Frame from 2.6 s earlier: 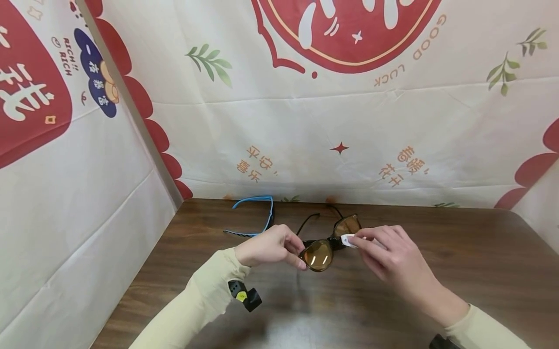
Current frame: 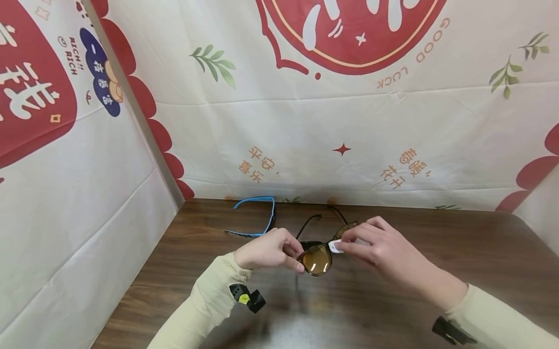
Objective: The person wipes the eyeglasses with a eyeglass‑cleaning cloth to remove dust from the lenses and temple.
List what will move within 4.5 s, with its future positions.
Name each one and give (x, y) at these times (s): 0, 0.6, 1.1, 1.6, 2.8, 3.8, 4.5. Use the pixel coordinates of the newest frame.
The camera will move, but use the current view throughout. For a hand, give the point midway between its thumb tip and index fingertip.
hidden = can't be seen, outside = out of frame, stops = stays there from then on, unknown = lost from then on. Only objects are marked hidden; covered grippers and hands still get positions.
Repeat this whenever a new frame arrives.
brown sunglasses with amber lenses: (328, 246) (328, 228) (339, 207) (340, 224) (348, 248) (351, 252) (351, 252)
white cleaning cloth: (335, 246) (377, 270) (371, 274) (357, 271) (333, 254) (335, 244) (343, 248)
left hand: (311, 271) (313, 256) (325, 231) (329, 239) (336, 269) (338, 266) (340, 267)
right hand: (352, 250) (380, 259) (374, 264) (362, 255) (341, 245) (349, 246) (357, 250)

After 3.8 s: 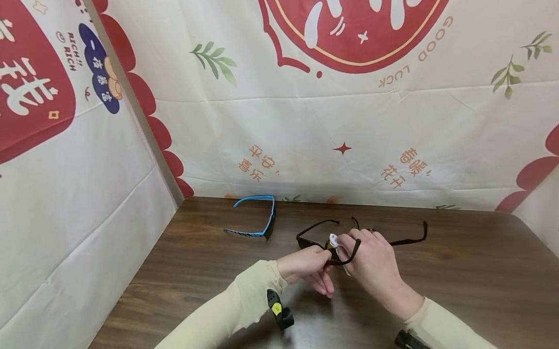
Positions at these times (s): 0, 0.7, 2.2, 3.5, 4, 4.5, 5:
white cleaning cloth: (335, 243) (343, 247) (347, 258) (332, 257) (348, 257) (372, 229) (370, 255)
right hand: (350, 245) (358, 249) (354, 247) (342, 255) (355, 251) (389, 235) (378, 241)

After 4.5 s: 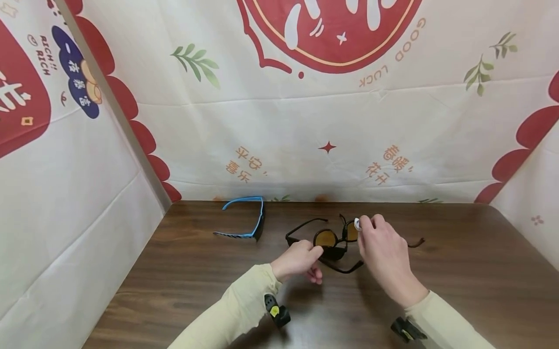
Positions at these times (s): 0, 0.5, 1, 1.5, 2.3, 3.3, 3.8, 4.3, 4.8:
brown sunglasses with amber lenses: (340, 239) (342, 245) (345, 248) (345, 249) stops
white cleaning cloth: (357, 225) (356, 251) (368, 261) (367, 255) (374, 270) (370, 270) (359, 266) (373, 275) (358, 265)
left hand: (329, 258) (331, 264) (333, 266) (334, 268) (333, 277) (331, 275) stops
right hand: (373, 230) (363, 237) (373, 250) (373, 239) (380, 249) (378, 249) (363, 252) (373, 255) (361, 248)

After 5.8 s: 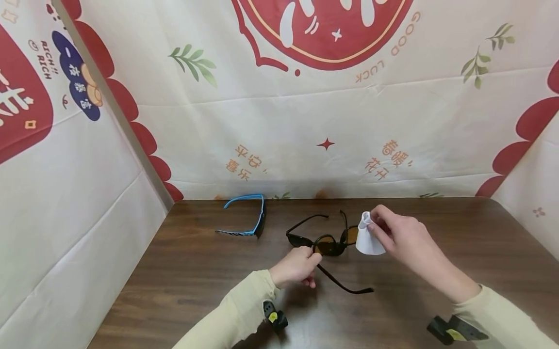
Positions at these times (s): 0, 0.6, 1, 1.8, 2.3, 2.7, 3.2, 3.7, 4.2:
brown sunglasses with amber lenses: (339, 243) (311, 220) (313, 220) (332, 232) (327, 227) (311, 216) (298, 210) (306, 213) (325, 222)
white cleaning cloth: (368, 237) (390, 239) (376, 247) (368, 230) (368, 237) (367, 246) (368, 250) (364, 250) (356, 234)
left hand: (326, 263) (299, 247) (300, 244) (315, 255) (309, 248) (298, 237) (288, 233) (292, 235) (305, 245)
right hand: (377, 224) (399, 226) (386, 236) (380, 219) (379, 226) (378, 235) (380, 236) (369, 237) (367, 225)

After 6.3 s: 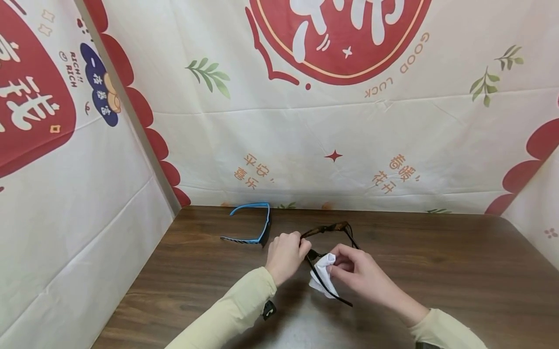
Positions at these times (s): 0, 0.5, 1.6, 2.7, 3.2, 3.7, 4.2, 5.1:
brown sunglasses with amber lenses: (325, 229) (331, 230) (330, 228) (330, 222) (328, 222) (327, 216) (339, 213) (412, 212)
white cleaning cloth: (323, 275) (320, 260) (345, 293) (332, 278) (322, 264) (347, 270) (407, 244) (443, 253)
left hand: (310, 246) (316, 247) (312, 246) (320, 242) (322, 246) (326, 242) (335, 232) (400, 217)
right hand: (335, 267) (333, 249) (349, 279) (340, 263) (335, 249) (361, 257) (422, 236) (462, 247)

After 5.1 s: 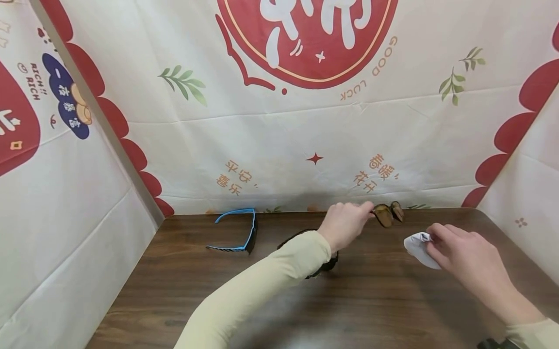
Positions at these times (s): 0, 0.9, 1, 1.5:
brown sunglasses with amber lenses: (390, 211) (378, 247) (377, 247) (376, 240)
white cleaning cloth: (421, 249) (395, 268) (391, 270) (360, 278)
left hand: (379, 216) (374, 261) (372, 260) (316, 241)
right hand: (438, 242) (411, 261) (405, 262) (365, 269)

